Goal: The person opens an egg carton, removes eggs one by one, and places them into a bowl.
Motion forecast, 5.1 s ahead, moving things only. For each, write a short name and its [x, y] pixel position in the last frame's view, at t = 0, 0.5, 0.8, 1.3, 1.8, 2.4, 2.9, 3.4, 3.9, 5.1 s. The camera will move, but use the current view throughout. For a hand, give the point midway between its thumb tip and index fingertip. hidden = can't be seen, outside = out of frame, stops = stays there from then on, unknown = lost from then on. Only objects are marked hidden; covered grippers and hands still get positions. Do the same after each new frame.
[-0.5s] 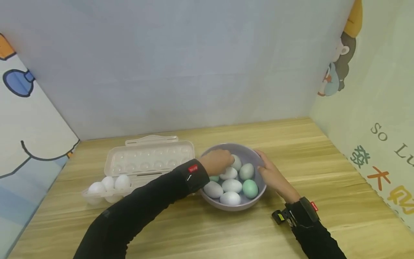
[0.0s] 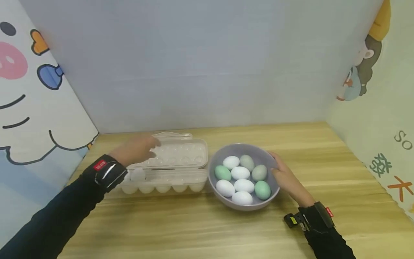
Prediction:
white egg: [137, 176] [140, 174] [140, 174] [170, 152] [231, 171] [237, 177] [233, 176] stops
white egg: [114, 182] [114, 182] [114, 182] [114, 182] [114, 182] [114, 182] [114, 182] [114, 182] [115, 176] [259, 172]
left hand: [160, 150] [142, 170] [144, 172] [175, 152] [227, 172] [233, 177] [189, 152] [114, 172] [119, 175] [251, 170]

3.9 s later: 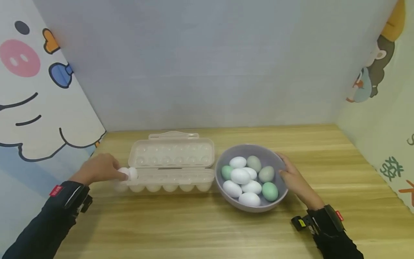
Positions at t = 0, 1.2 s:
white egg: [123, 174] [267, 173]
left hand: [127, 174] [259, 170]

